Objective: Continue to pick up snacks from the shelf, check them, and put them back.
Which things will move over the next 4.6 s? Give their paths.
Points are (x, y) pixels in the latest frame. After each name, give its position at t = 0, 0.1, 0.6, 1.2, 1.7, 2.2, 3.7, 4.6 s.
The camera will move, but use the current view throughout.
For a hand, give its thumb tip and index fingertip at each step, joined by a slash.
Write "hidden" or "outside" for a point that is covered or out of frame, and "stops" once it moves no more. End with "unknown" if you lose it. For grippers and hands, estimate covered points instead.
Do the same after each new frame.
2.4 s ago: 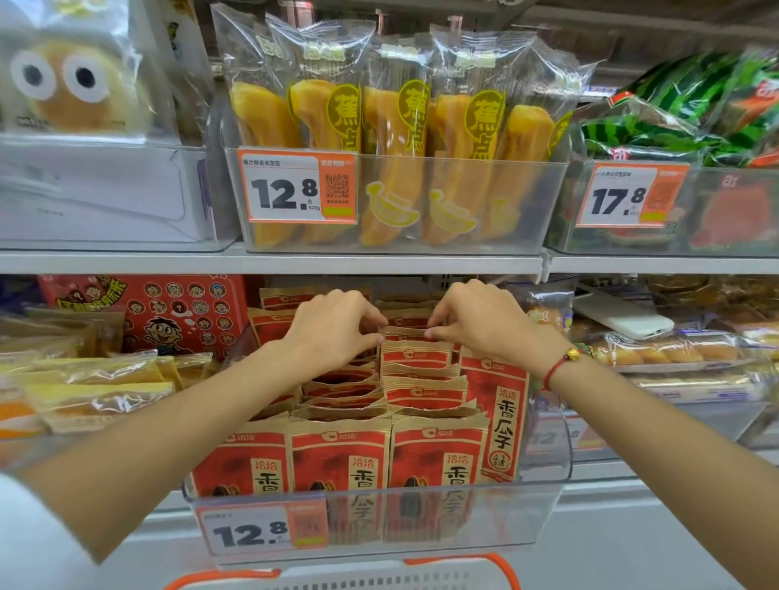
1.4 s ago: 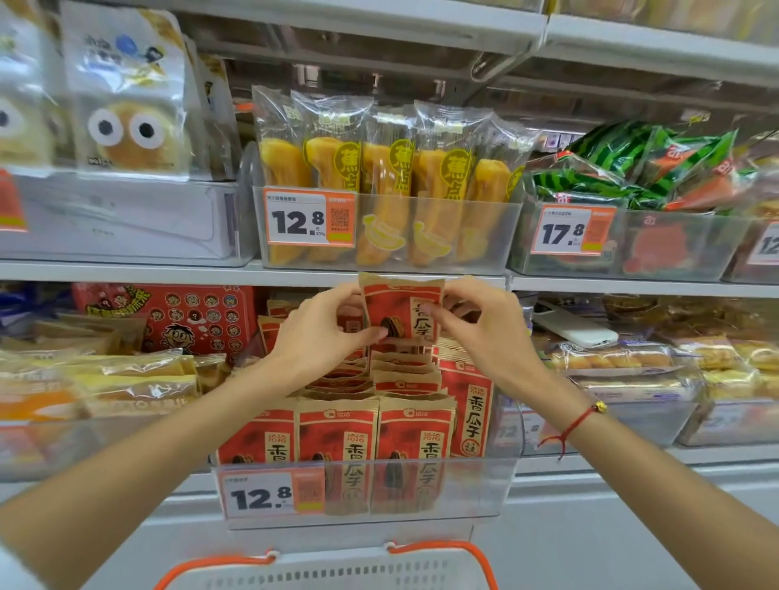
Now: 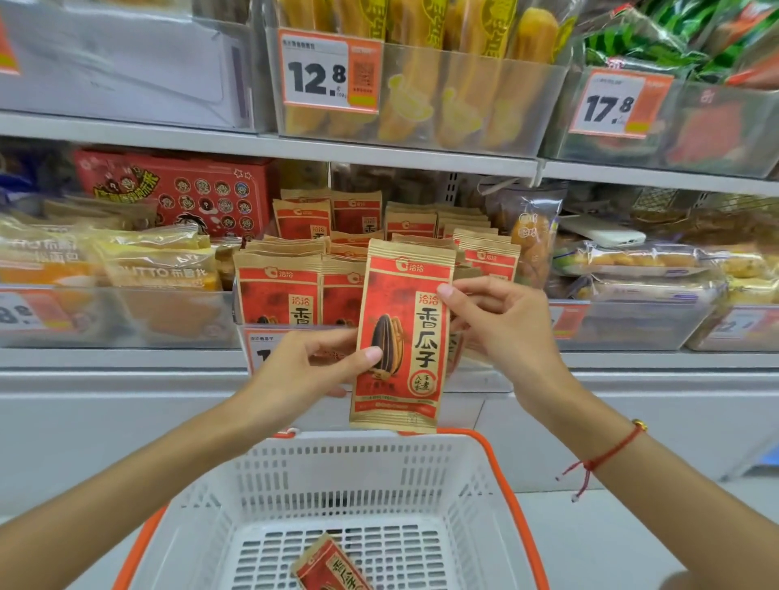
red sunflower seed packet: (403, 337) (402, 336) (413, 350) (405, 325) (378, 296) (368, 282) (402, 320) (411, 343)
left hand: (379, 353)/(395, 334) (378, 353)/(395, 333) (387, 360)/(405, 346) (378, 339)/(396, 327) (354, 311)/(369, 297) (347, 303)/(360, 284) (418, 366)/(403, 310) (380, 345)/(395, 324)
right hand: (439, 285)/(442, 286) (438, 283)/(441, 284) (459, 268)/(450, 275) (444, 275)/(431, 282) (410, 322)/(396, 300) (402, 338)/(394, 308) (393, 318)/(401, 284) (448, 278)/(457, 278)

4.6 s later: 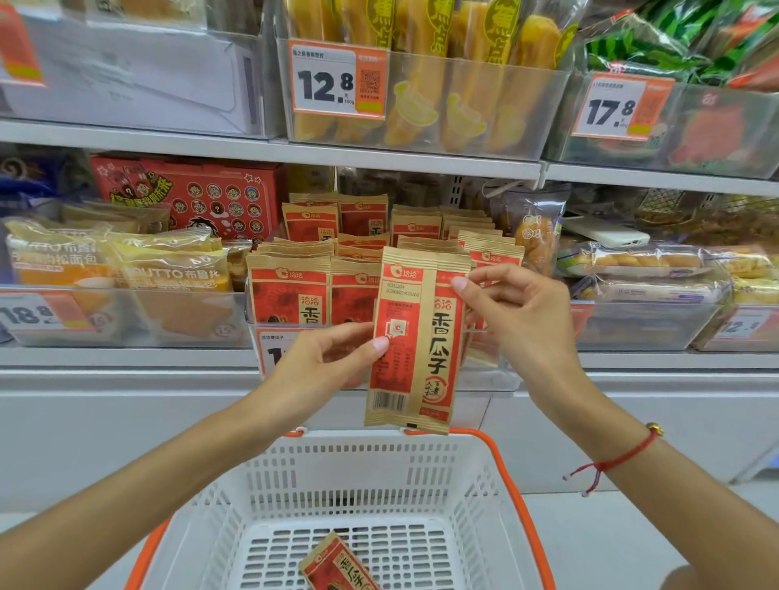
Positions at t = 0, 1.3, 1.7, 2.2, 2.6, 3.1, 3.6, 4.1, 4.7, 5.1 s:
red sunflower seed packet: (417, 341) (414, 270) (416, 253) (433, 146) (409, 195) (425, 239) (425, 247) stops
red sunflower seed packet: hidden hidden hidden hidden hidden hidden hidden (417, 232) (429, 226) (431, 196)
left hand: (388, 342)/(402, 322) (348, 275)/(359, 264) (381, 229)/(377, 209) (399, 149)/(407, 137) (381, 189)/(390, 187) (405, 214)/(405, 215) (407, 225)/(409, 227) (403, 222)/(399, 218) (416, 207)/(415, 211) (408, 168)/(414, 166)
right hand: (454, 277)/(462, 277) (423, 318)/(408, 284) (476, 245)/(444, 251) (468, 176)/(465, 142) (425, 218)/(428, 202) (438, 230)/(436, 229) (436, 235)/(434, 238) (428, 227)/(426, 223) (446, 214)/(442, 212) (450, 216)/(458, 180)

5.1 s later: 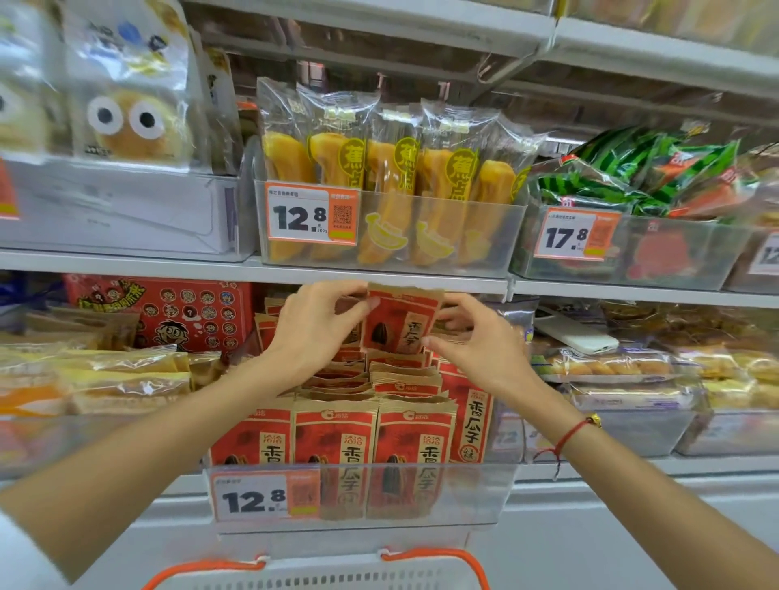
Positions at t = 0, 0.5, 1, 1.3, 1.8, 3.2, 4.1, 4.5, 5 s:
red sunflower seed packet: (400, 320) (383, 282) (369, 427) (385, 459) (385, 459) (361, 477) (383, 487) (342, 442) (340, 424)
left hand: (377, 297)/(383, 292) (356, 317)/(345, 274) (335, 453)/(333, 422) (352, 488)/(351, 453) (346, 480)/(348, 451) (353, 492)/(354, 439) (355, 478)/(374, 455) (316, 439)/(333, 411) (323, 433)/(322, 398)
right hand: (420, 338)/(427, 300) (418, 313)/(413, 292) (378, 447)/(394, 408) (401, 427)/(394, 415) (410, 424)/(397, 418) (368, 551)/(356, 444) (408, 434)/(417, 414) (383, 478)/(382, 439) (372, 481)/(380, 432)

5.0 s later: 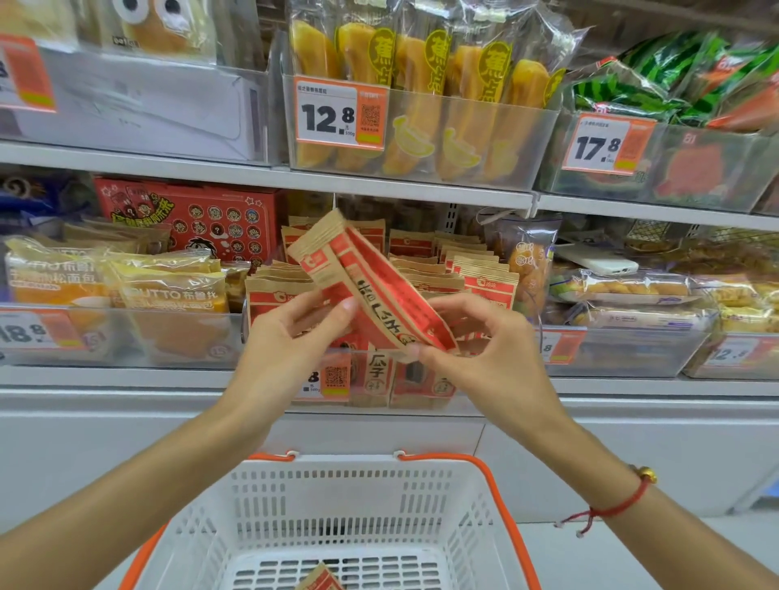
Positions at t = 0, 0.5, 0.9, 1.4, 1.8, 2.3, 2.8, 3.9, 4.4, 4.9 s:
red sunflower seed packet: (375, 296) (380, 319) (403, 270) (443, 141) (414, 210) (393, 205) (380, 199) (421, 255) (418, 274) (419, 280)
left hand: (361, 299)/(357, 277) (374, 323)/(389, 298) (377, 298)/(394, 259) (412, 180)/(420, 156) (398, 223)/(399, 213) (370, 203)/(369, 198) (360, 201)/(355, 203) (412, 233)/(406, 232) (401, 257)/(403, 255) (402, 251)/(399, 245)
right hand: (404, 346)/(412, 303) (394, 348)/(399, 287) (437, 293)/(449, 250) (474, 152)/(478, 115) (440, 219)/(441, 202) (429, 221)/(430, 205) (436, 267)/(430, 290) (441, 229)/(426, 226) (433, 256)/(425, 258) (432, 260)/(426, 255)

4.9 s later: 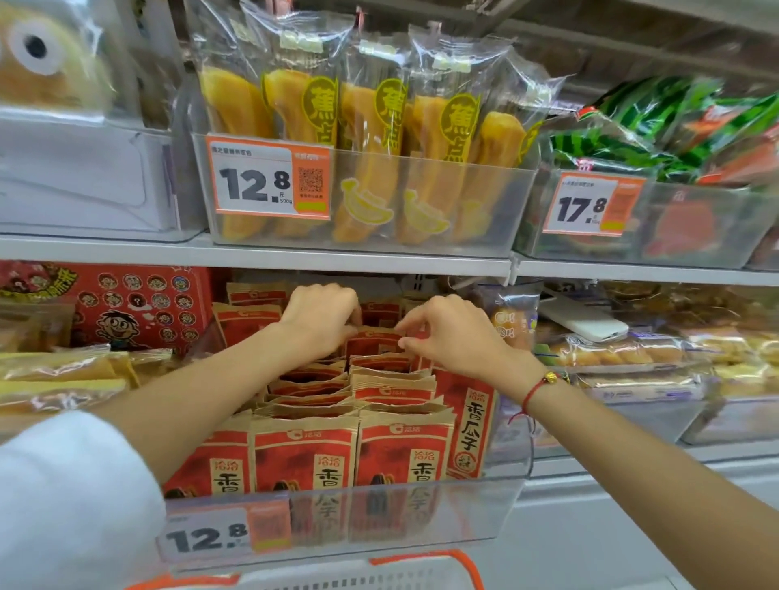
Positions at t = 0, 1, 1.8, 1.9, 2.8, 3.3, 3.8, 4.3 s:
red sunflower seed packet: (376, 342) (354, 316) (367, 507) (374, 504) (324, 439) (310, 418) (277, 462) (337, 453)
left hand: (362, 324)/(359, 314) (318, 374)/(312, 314) (335, 536)/(356, 499) (342, 535)/(362, 498) (288, 493)/(285, 433) (286, 476)/(277, 403) (322, 509)/(279, 389) (282, 485)/(312, 435)
right hand: (397, 339)/(391, 330) (391, 322)/(390, 304) (406, 419)/(402, 409) (422, 408)/(404, 415) (352, 481)/(346, 422) (340, 503)/(349, 436) (296, 575)/(300, 444) (348, 483)/(381, 426)

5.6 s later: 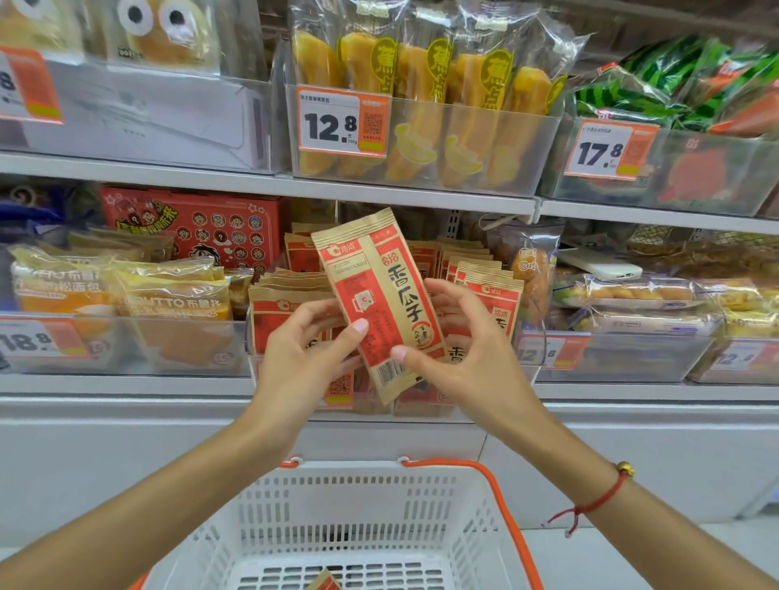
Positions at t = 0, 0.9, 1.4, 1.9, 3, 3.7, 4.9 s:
red sunflower seed packet: (380, 304) (390, 306) (429, 211) (418, 243) (412, 292) (417, 287) hidden
left hand: (364, 322)/(355, 300) (368, 305)/(353, 264) (409, 229)/(402, 193) (399, 230)/(401, 225) (405, 276)/(407, 277) (388, 250)/(384, 244) (400, 244)/(412, 232)
right hand: (389, 345)/(421, 277) (438, 309)/(412, 306) (459, 238)/(462, 196) (435, 250)/(435, 234) (419, 276)/(410, 276) (424, 262)/(425, 254) (425, 235)/(420, 219)

